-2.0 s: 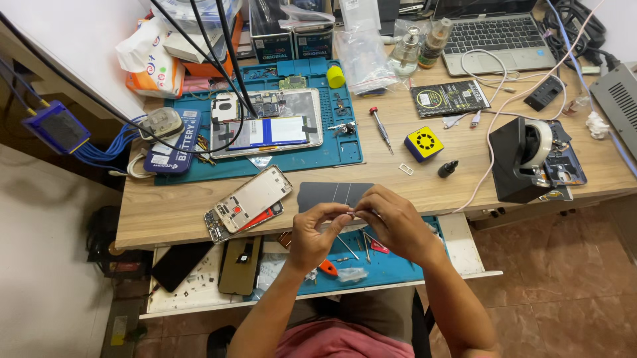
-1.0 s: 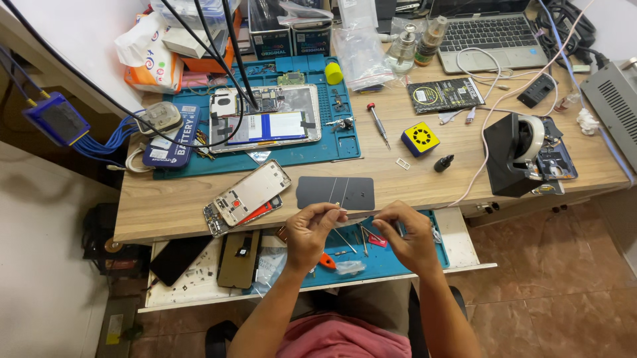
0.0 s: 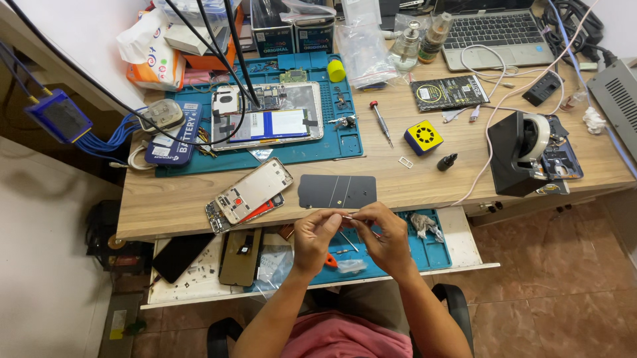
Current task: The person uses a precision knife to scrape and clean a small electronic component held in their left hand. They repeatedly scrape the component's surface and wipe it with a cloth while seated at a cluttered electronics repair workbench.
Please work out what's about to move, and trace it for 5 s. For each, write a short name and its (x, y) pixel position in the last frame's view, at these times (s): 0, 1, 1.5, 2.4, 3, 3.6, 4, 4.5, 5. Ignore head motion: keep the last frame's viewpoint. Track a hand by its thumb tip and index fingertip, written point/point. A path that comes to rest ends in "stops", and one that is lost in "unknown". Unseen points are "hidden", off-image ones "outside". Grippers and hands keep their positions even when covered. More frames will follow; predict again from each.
tiny electronic component: (346, 218) (353, 218) (354, 218) (320, 221) (326, 228) (330, 221) (329, 222) (334, 222) (345, 214)
gray metal precision knife: hidden hidden hidden (406, 239) (406, 239) (400, 223) (424, 241) (412, 250) (418, 218)
left hand: (341, 213)/(350, 211) (350, 213)/(353, 213) (351, 216)/(354, 214) (314, 221)/(319, 221) (319, 225)/(324, 226) (324, 220)/(329, 220) (322, 221)/(327, 220) (328, 222)/(333, 221) (340, 213)/(345, 211)
right hand: (351, 219)/(351, 218) (355, 218)/(354, 218) (357, 218)/(352, 219) (443, 217)/(444, 219) (394, 288)/(410, 293) (401, 233)/(410, 229) (425, 245)/(421, 235) (411, 244)/(398, 240) (421, 219)/(402, 204)

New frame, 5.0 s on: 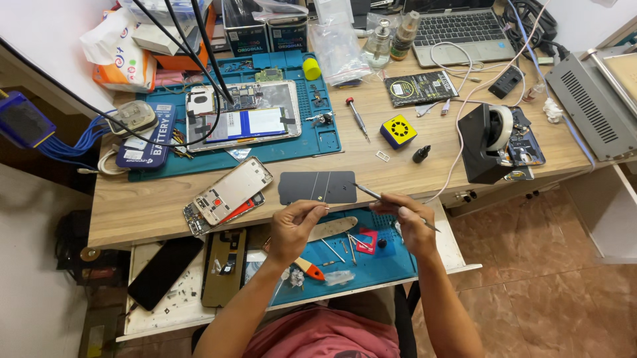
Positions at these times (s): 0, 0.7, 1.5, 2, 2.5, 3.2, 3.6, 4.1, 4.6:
tiny electronic component: (326, 208) (335, 208) (338, 222) hidden hidden hidden (340, 210) (339, 241) (330, 241)
gray metal precision knife: (397, 208) (396, 220) (392, 245) (374, 216) (372, 216) (374, 220) (403, 225) (423, 238) (412, 222)
left hand: (322, 207)/(326, 205) (332, 206)/(336, 206) (330, 224)/(336, 222) (340, 211)/(341, 210) (339, 206)/(339, 208) (339, 207)/(338, 209) (330, 209)/(337, 211) (327, 241)/(334, 240) (319, 244)/(327, 244)
right hand: (400, 208)/(382, 196) (384, 221)/(381, 212) (387, 246)/(382, 238) (360, 207)/(359, 199) (358, 208)/(357, 202) (357, 207)/(355, 202) (385, 220)/(379, 210) (394, 245)/(386, 233) (380, 230)/(374, 227)

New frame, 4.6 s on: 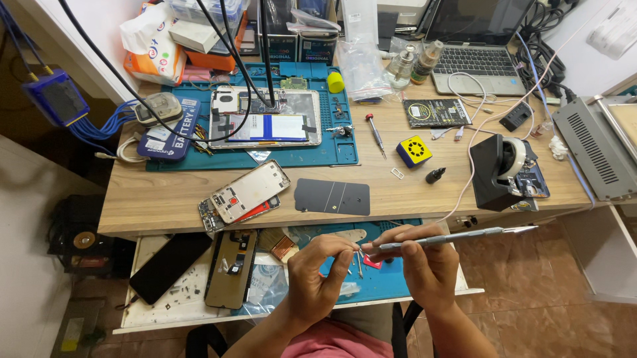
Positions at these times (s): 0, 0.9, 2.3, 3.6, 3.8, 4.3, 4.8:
tiny electronic component: (357, 250) (356, 249) (358, 248) (358, 247) (358, 248) (358, 248) (358, 217)
gray metal precision knife: (444, 239) (435, 240) (427, 236) (425, 235) (425, 235) (426, 235) (500, 245)
left hand: (348, 252)/(353, 253) (349, 250)/(355, 250) (350, 250)/(355, 249) (351, 249)/(356, 248) (351, 249)/(356, 248) (350, 248)/(355, 247) (347, 218)/(353, 216)
right hand: (409, 244)/(401, 240) (389, 247)/(385, 243) (375, 247)/(373, 243) (377, 246)/(375, 241) (376, 245)/(375, 240) (375, 245)/(374, 243) (448, 237)/(440, 232)

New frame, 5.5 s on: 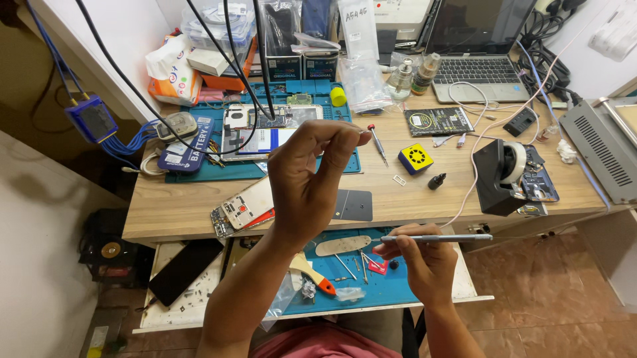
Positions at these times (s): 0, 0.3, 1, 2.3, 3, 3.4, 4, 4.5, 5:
tiny electronic component: (365, 131) (374, 132) (343, 250) (353, 258) (351, 263) (345, 253) hidden hidden hidden
gray metal precision knife: (436, 239) (437, 238) (443, 266) (383, 273) (386, 260) (413, 263) (390, 245) (382, 236) (379, 239)
crumpled white cleaning cloth: hidden hidden hidden (357, 262) (357, 272) (407, 252) (425, 253) stops
left hand: (352, 137)/(358, 139) (359, 140)/(365, 140) (338, 251)/(342, 250) (349, 253)/(354, 257) (347, 258)/(351, 265) (340, 250)/(345, 255) (357, 236)/(359, 240) stops
right hand: (401, 237)/(394, 237) (401, 239)/(394, 238) (407, 254)/(406, 248) (362, 263)/(361, 273) (353, 273)/(347, 273) (402, 246)/(405, 236) (370, 224)/(370, 217) (370, 220)/(365, 218) (368, 220)/(362, 216)

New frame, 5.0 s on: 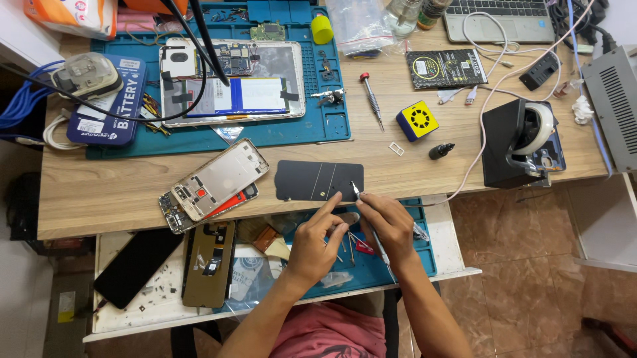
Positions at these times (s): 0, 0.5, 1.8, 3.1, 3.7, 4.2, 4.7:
tiny electronic component: hidden (346, 217) (343, 258) (340, 228) stops
gray metal precision knife: (374, 231) (415, 249) (428, 256) (412, 220) stops
left hand: (345, 223)/(346, 227) (341, 217)/(345, 223) (331, 260)/(339, 256) (329, 228)/(337, 229) stops
right hand: (361, 207)/(355, 203) (384, 223)/(384, 214) (368, 267)/(365, 261) (354, 233)/(353, 229) stops

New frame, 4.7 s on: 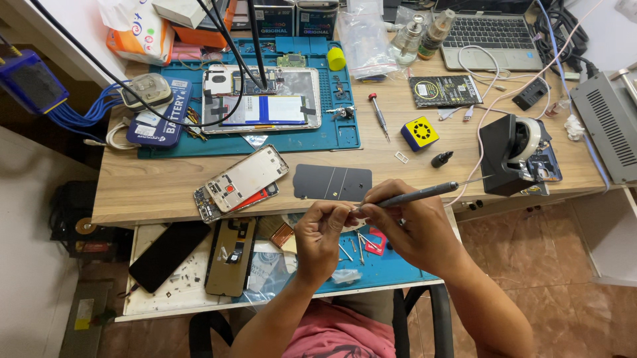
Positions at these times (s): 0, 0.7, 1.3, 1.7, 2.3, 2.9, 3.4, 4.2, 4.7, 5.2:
tiny electronic component: (354, 210) (353, 210) (352, 199) (354, 114) (383, 76) (356, 171) hidden hidden (367, 233) (362, 231)
gray metal precision knife: (414, 195) (416, 195) (479, 200) (410, 225) (399, 235) (418, 242) (382, 224) (380, 225) (466, 240) (436, 217)
left hand: (344, 208)/(351, 212) (343, 209)/(350, 214) (339, 198)/(347, 203) (346, 125)/(349, 128) (371, 84)/(373, 90) (350, 172)/(352, 173) (347, 208)/(351, 210) (345, 205)/(349, 208) (355, 234)/(361, 232) (353, 234)/(359, 232)
right hand: (366, 207)/(366, 206) (368, 207)/(368, 204) (418, 194)/(413, 188) (378, 225)/(373, 223) (372, 235)/(368, 236) (384, 230)/(385, 220) (369, 208)/(369, 202) (370, 204)/(367, 198) (409, 240)/(405, 236) (387, 226)/(387, 223)

